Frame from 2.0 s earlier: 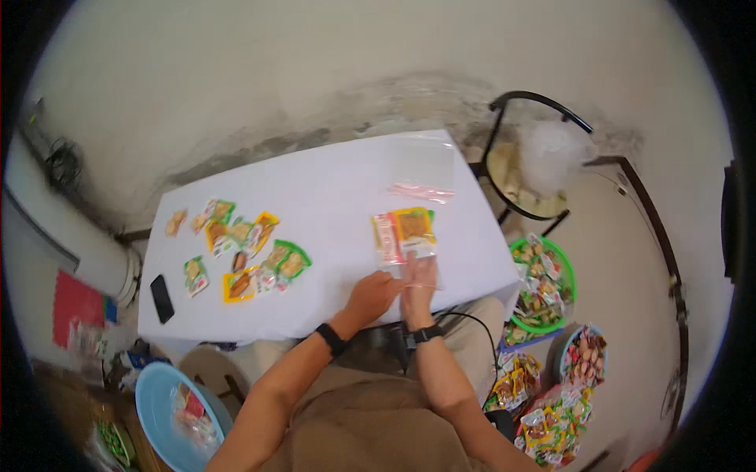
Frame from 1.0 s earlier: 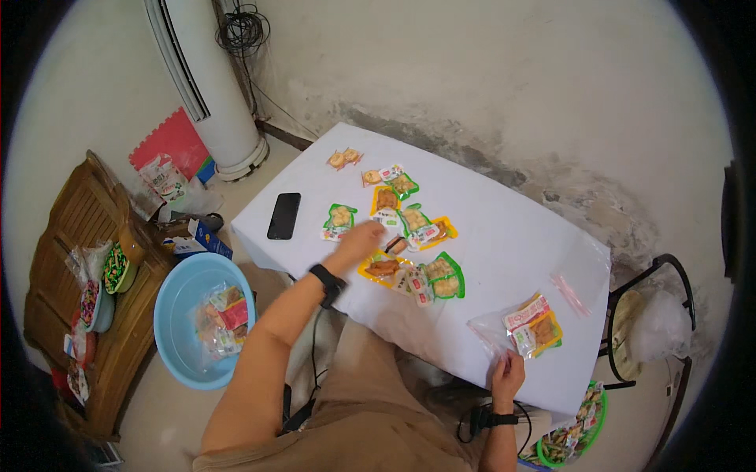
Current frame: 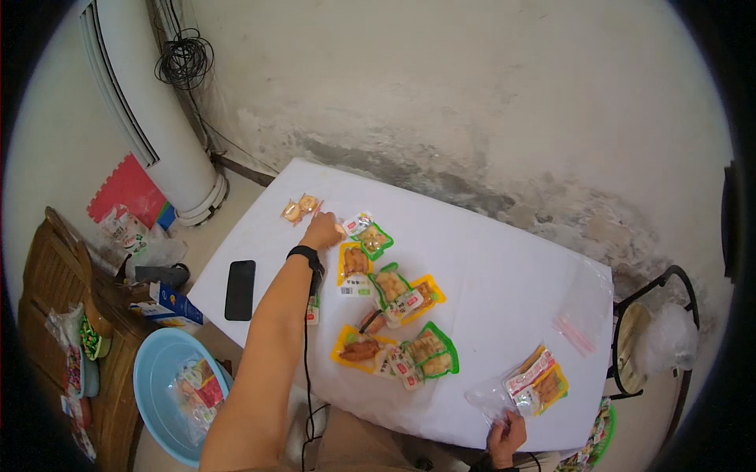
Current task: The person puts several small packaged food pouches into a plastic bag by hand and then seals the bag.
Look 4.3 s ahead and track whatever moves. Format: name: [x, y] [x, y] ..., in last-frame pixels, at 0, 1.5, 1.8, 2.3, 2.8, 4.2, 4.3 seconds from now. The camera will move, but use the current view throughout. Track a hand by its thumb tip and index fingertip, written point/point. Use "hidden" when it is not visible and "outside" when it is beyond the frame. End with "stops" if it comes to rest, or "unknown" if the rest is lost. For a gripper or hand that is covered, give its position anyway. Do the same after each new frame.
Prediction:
clear zip bag with red seal: [520, 391] [512, 392] [527, 402] [530, 402] [525, 397] [548, 410] [550, 411]
small clear-wrapped biscuit packets: [339, 229] [464, 459] [487, 435] [501, 453] [519, 421] hidden hidden
left hand: [340, 236]/[333, 221] [445, 428]/[454, 418] [478, 414]/[483, 405] [481, 429]/[488, 418] [490, 407]/[497, 393] [505, 402]/[509, 401] [513, 398]/[516, 396]
right hand: [500, 422]/[508, 414] [492, 426]/[498, 419] [507, 435]/[513, 427] [516, 427]/[522, 422] [498, 440]/[504, 436] [574, 417]/[576, 411] [581, 413]/[583, 406]

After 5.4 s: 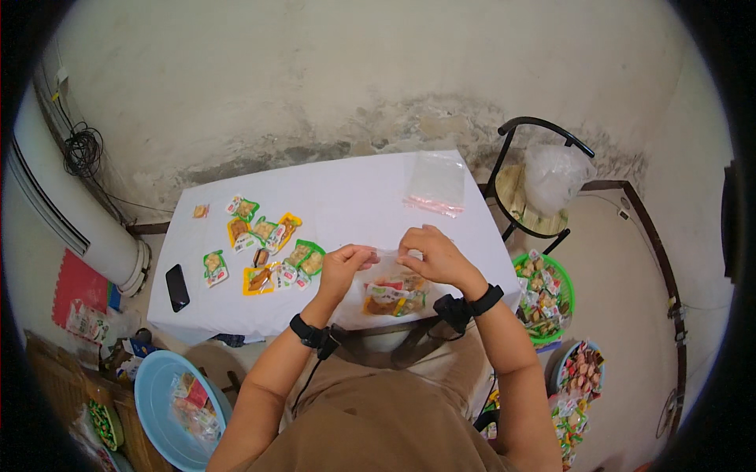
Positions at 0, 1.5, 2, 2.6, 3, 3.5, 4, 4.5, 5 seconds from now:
clear zip bag with red seal: [392, 287] [388, 288] [393, 284] [381, 284] [341, 297] [165, 391] [193, 410] [216, 433] [217, 433]
left hand: [366, 250]/[373, 251] [383, 257]/[382, 254] [374, 256]/[372, 255] [369, 263]/[364, 260] [339, 270]/[335, 269] [147, 370]/[151, 371] [172, 414]/[177, 415] [195, 454]/[199, 456] [190, 449]/[182, 448]
right hand: [400, 265]/[410, 261] [398, 256]/[402, 253] [435, 253]/[437, 253] [413, 250]/[415, 249] [423, 239]/[423, 240] [388, 282]/[390, 285] [373, 300]/[377, 304] [365, 303]/[369, 306] [377, 299]/[382, 302]

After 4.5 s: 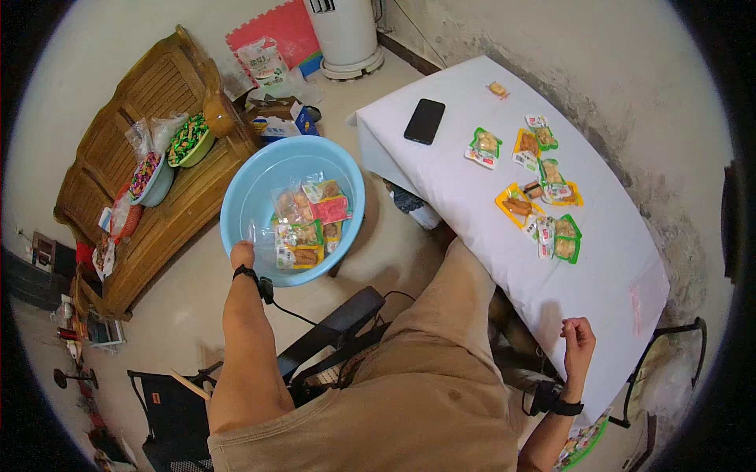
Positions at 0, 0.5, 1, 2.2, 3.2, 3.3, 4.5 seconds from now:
clear zip bag with red seal: [648, 303] [648, 303] [648, 303] [650, 293] [617, 322] [610, 322] [607, 303]
left hand: [249, 241]/[249, 244] [253, 236]/[245, 227] [275, 240]/[271, 231] [537, 296]/[546, 291] [555, 305]/[566, 297] [565, 314]/[579, 308] [572, 329]/[590, 313]
right hand: [567, 323]/[564, 327] [570, 328]/[567, 332] [565, 335]/[564, 336] [627, 315]/[628, 315] [594, 317]/[597, 314] [581, 315]/[583, 315] [571, 334]/[576, 337]

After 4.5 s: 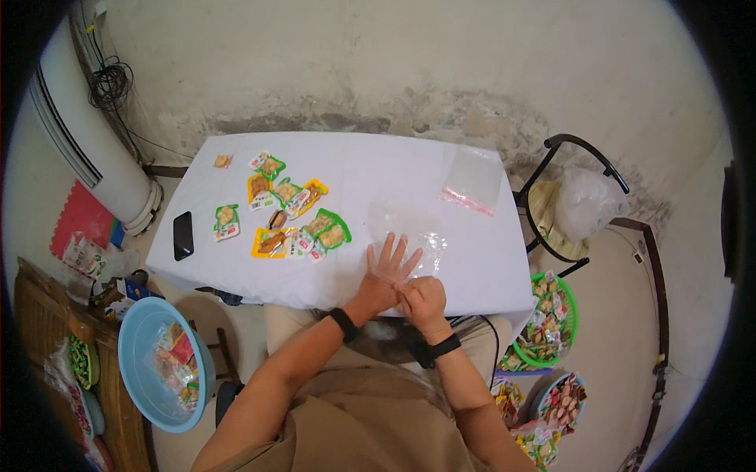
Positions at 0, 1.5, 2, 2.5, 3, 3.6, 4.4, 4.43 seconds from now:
clear zip bag with red seal: [405, 240] [393, 241] [390, 241] [394, 245] [393, 248] [411, 254] [418, 263] [417, 263]
green-edged food pouch: [324, 228] [303, 211] [361, 290] [368, 286] [400, 256] [427, 253] [432, 258] [432, 258]
left hand: [407, 281]/[410, 256] [294, 221]/[291, 218] [347, 291]/[352, 292] [355, 292]/[362, 286] [382, 269]/[386, 262] [410, 270]/[415, 258] [309, 254]/[306, 242] [301, 249]/[294, 234]
right hand: [400, 289]/[405, 289] [401, 274]/[403, 272] [393, 274]/[394, 272] [392, 279]/[392, 277] [375, 284]/[373, 279] [380, 293]/[379, 290] [403, 292]/[403, 291] [404, 293]/[404, 291]

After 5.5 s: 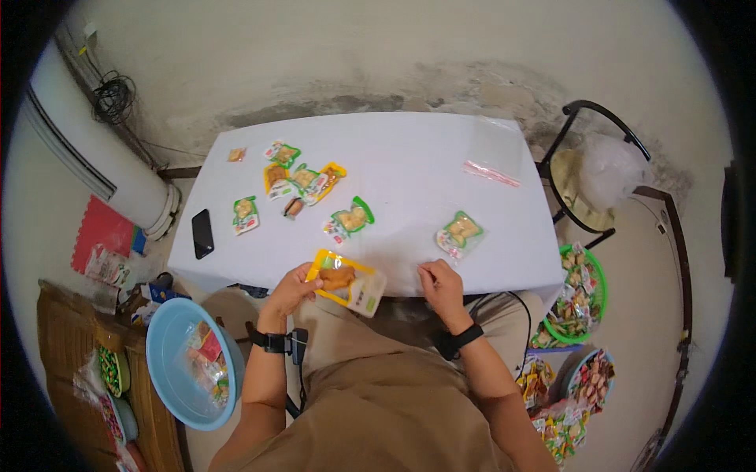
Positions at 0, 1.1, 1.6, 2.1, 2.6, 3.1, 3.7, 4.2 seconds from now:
clear zip bag with red seal: [442, 245] [441, 239] [435, 245] [438, 242] [431, 241] [440, 239] [405, 228] [409, 229]
yellow-edged food pouch: [345, 282] [393, 295] [420, 267] [415, 251] [434, 223] [437, 215] [394, 207] [394, 207]
left hand: [322, 279]/[325, 268] [396, 263]/[396, 263] [408, 291]/[398, 262] [396, 278]/[400, 264] [418, 252]/[417, 236] [424, 236]/[415, 213] [411, 253]/[397, 226] [401, 300]/[411, 281]
right hand: [423, 271]/[424, 269] [433, 277]/[432, 274] [420, 284]/[422, 280] [417, 287]/[419, 283] [412, 288]/[413, 283] [434, 279]/[437, 273] [419, 268]/[420, 263] [426, 267]/[428, 264]

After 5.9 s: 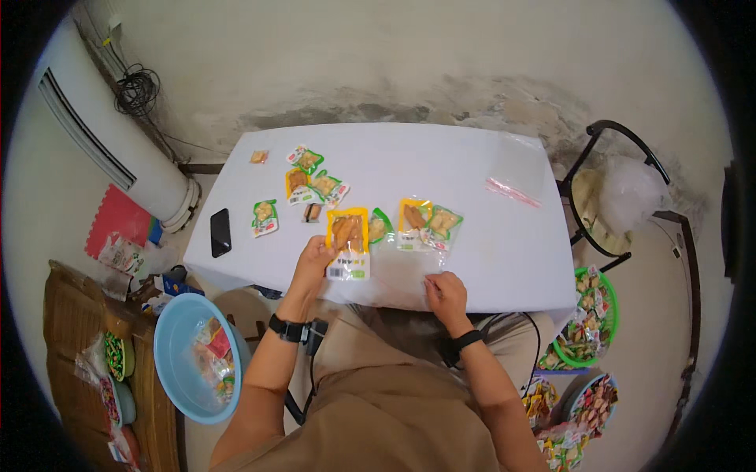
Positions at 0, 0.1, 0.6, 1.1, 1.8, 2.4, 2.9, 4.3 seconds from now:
yellow-edged food pouch: [347, 243] [356, 263] [388, 299] [411, 250] [414, 224] [416, 222] stops
left hand: [334, 245]/[335, 242] [341, 268]/[343, 262] [378, 293]/[382, 289] [402, 258]/[402, 248] [406, 248]/[397, 233] [430, 273]/[428, 251] [414, 297]/[421, 287] [388, 277]/[394, 266]
right hand: [427, 283]/[430, 280] [427, 281]/[430, 279] [433, 275]/[435, 274] [423, 282]/[425, 279] [422, 285]/[422, 283] [428, 284]/[428, 278] [440, 289]/[439, 287] [551, 315]/[557, 316]

